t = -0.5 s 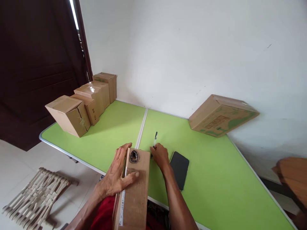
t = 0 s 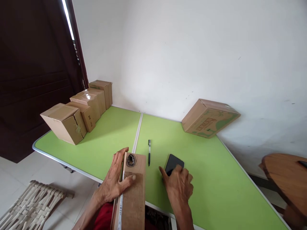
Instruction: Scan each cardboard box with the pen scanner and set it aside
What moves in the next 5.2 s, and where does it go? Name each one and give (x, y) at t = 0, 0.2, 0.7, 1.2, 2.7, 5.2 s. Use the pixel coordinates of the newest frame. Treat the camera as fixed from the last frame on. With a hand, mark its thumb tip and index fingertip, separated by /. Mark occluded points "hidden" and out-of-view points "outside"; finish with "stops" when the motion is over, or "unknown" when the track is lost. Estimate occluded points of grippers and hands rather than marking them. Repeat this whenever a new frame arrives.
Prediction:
narrow cardboard box with white label: (131, 194) (132, 193) (135, 191) (136, 197) (130, 203) (51, 136)
smartphone: (173, 169) (173, 171) (175, 183) (172, 183) (167, 166) (164, 166)
left hand: (134, 174)/(128, 150) (133, 175)/(127, 150) (134, 174)/(128, 150) (137, 178)/(132, 150) (130, 175)/(125, 151) (54, 154)/(44, 150)
right hand: (162, 166)/(173, 168) (164, 170)/(182, 177) (172, 182)/(177, 183) (182, 184)/(163, 178) (172, 161)/(167, 163) unknown

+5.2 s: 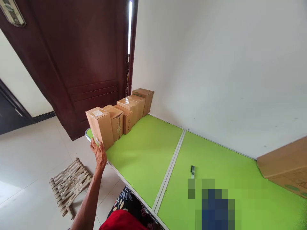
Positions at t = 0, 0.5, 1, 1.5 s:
narrow cardboard box with white label: (101, 128) (111, 125) (111, 125) hidden
cardboard box with green print: (287, 166) (287, 166) (287, 166) outside
left hand: (99, 142)/(93, 137) (160, 157)/(148, 135) (209, 176)/(207, 159) outside/(299, 151)

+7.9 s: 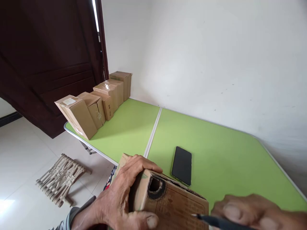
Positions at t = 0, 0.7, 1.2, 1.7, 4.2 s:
cardboard box with green print: (166, 201) (153, 205) (154, 208) (158, 206) outside
black and clear pen: hidden hidden (198, 131) (166, 141) (165, 144)
smartphone: (182, 165) (182, 165) (182, 165) (182, 165) (264, 220)
left hand: (163, 226)/(162, 173) (155, 220)/(158, 173) (138, 208)/(147, 171) (136, 208)/(143, 168) (122, 225)/(144, 174)

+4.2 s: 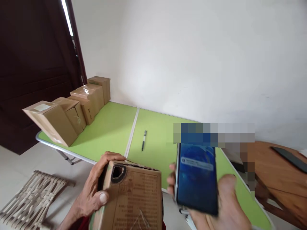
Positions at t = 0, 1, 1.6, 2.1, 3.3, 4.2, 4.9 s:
cardboard box with green print: (130, 198) (130, 188) (126, 188) (123, 154) (246, 119) (208, 104) (189, 110)
smartphone: (197, 171) (161, 148) stops
left hand: (104, 198)/(122, 162) (98, 180)/(116, 157) (100, 166)/(106, 151) unknown
right hand: (221, 172)/(180, 162) (164, 145)/(164, 150) (147, 207)/(147, 168) (149, 159)/(136, 145) (261, 150)/(219, 145) (186, 122)/(211, 127) unknown

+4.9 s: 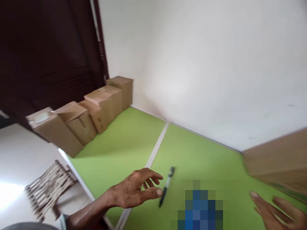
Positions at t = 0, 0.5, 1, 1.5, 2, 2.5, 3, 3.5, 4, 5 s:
narrow cardboard box with white label: (55, 132) (55, 132) (70, 143) (126, 183) outside outside outside outside outside outside
left hand: (164, 192)/(164, 181) (65, 156)/(63, 144) (45, 146)/(73, 143) (92, 183)/(106, 167) outside/(117, 226) outside/(116, 214) (81, 226)/(98, 189) outside/(115, 205) outside/(132, 211) (119, 214)/(128, 208)

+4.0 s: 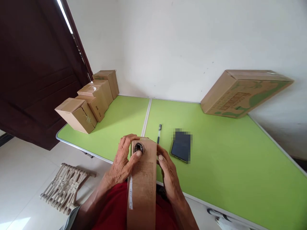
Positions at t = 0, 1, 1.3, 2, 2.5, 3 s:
narrow cardboard box with white label: (142, 183) (142, 179) (138, 178) (136, 181) (136, 181) (136, 178)
black and clear pen: (159, 134) (160, 135) (175, 134) (167, 153) (167, 153) (184, 125)
left hand: (139, 149)/(142, 140) (135, 147)/(139, 142) (140, 151)/(139, 141) (144, 160)/(139, 139) stops
right hand: (156, 154)/(152, 145) (156, 138)/(159, 141) (165, 133)/(166, 139) (145, 150)/(145, 148) (146, 150)/(146, 152) (168, 121)/(166, 126)

